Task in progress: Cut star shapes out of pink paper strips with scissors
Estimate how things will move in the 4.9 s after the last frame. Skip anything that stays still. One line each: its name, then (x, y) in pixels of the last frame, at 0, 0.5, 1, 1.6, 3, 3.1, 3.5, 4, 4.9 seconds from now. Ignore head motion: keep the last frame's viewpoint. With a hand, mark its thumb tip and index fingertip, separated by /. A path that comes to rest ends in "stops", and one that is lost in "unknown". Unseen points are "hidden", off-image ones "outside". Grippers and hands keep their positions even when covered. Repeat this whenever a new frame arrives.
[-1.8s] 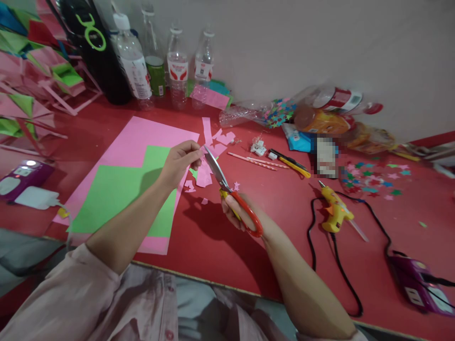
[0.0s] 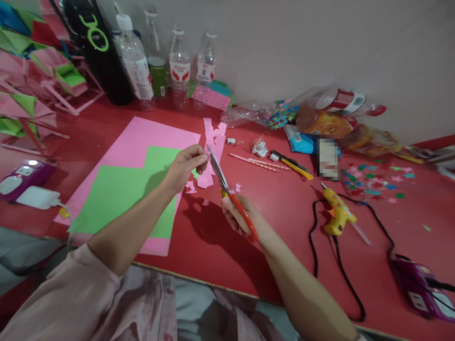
pink paper strip with star cutouts: (216, 141) (221, 143) (216, 155) (204, 168) (204, 170) (204, 169) (203, 169) (204, 169) (215, 158)
left hand: (208, 156)/(200, 161) (204, 152)/(199, 158) (204, 149)/(203, 156) stops

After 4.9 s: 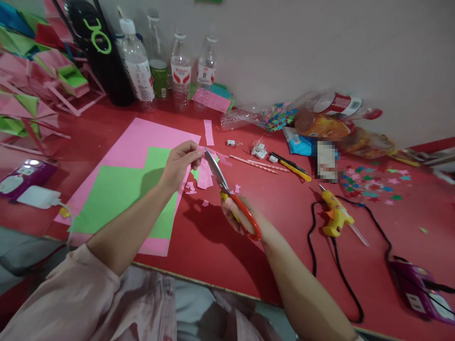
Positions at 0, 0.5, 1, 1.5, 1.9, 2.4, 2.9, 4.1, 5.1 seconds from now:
pink paper strip with star cutouts: (215, 159) (218, 159) (221, 157) (222, 158) (222, 157) (215, 159) (206, 166) (202, 169) (202, 168)

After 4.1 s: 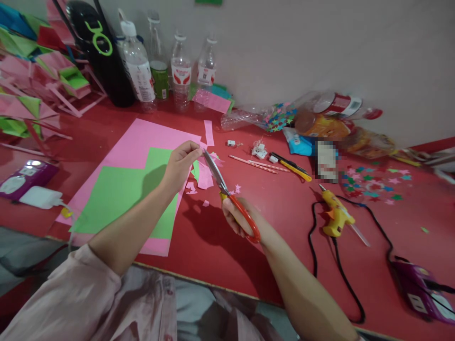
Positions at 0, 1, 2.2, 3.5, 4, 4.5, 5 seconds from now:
pink paper strip with star cutouts: (203, 170) (202, 169) (201, 170) (216, 166) (218, 166) (217, 167) (205, 167)

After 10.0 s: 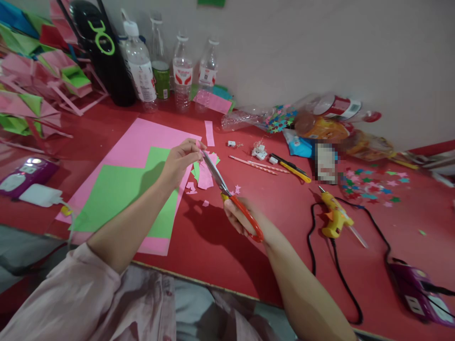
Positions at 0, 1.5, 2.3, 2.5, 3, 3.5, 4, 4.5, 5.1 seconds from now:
red and yellow scissors: (230, 195) (228, 195) (227, 194) (227, 194) (227, 194) (228, 194) (229, 193) (251, 182) (272, 174)
pink paper strip with star cutouts: (204, 170) (202, 172) (203, 173) (204, 173) (203, 173) (204, 172) (206, 174) (210, 195) (223, 196)
left hand: (202, 156)/(201, 159) (205, 157)/(200, 160) (206, 155)/(202, 160) (206, 156)/(201, 159) (204, 157)/(199, 160) (204, 157)/(200, 160) (205, 157)/(201, 160) (215, 169)/(212, 171) (226, 187)/(222, 187)
right hand: (221, 198)/(229, 214) (222, 196)/(226, 214) (218, 196)/(224, 214) (218, 195)/(225, 213) (219, 197)/(223, 213) (219, 196)/(224, 213) (219, 195)/(225, 211) (234, 181)/(239, 195) (254, 172)/(251, 183)

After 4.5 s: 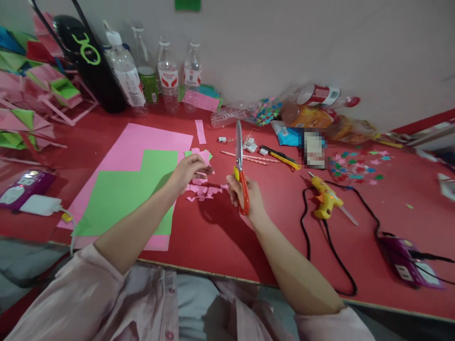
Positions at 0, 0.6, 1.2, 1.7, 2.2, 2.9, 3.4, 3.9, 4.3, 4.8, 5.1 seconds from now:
red and yellow scissors: (241, 172) (261, 164) (248, 167) (251, 167) stops
pink paper strip with star cutouts: (205, 189) (219, 190) (211, 193) (203, 212) stops
plain pink paper strip: hidden hidden hidden hidden hidden (205, 162) (207, 159) (208, 162) (209, 164) (217, 170) (217, 170)
left hand: (208, 164)/(205, 166) (220, 181)/(217, 182) (212, 199)/(208, 189) (205, 181)/(206, 180) (189, 180)/(192, 158) (198, 162)/(196, 159) (195, 158)/(193, 158) (203, 168)/(200, 170) (199, 159)/(198, 163) (194, 189)/(193, 194) (208, 172)/(208, 175)
right hand: (226, 174)/(232, 187) (244, 163)/(243, 174) (232, 167)/(235, 179) (235, 166)/(237, 177) stops

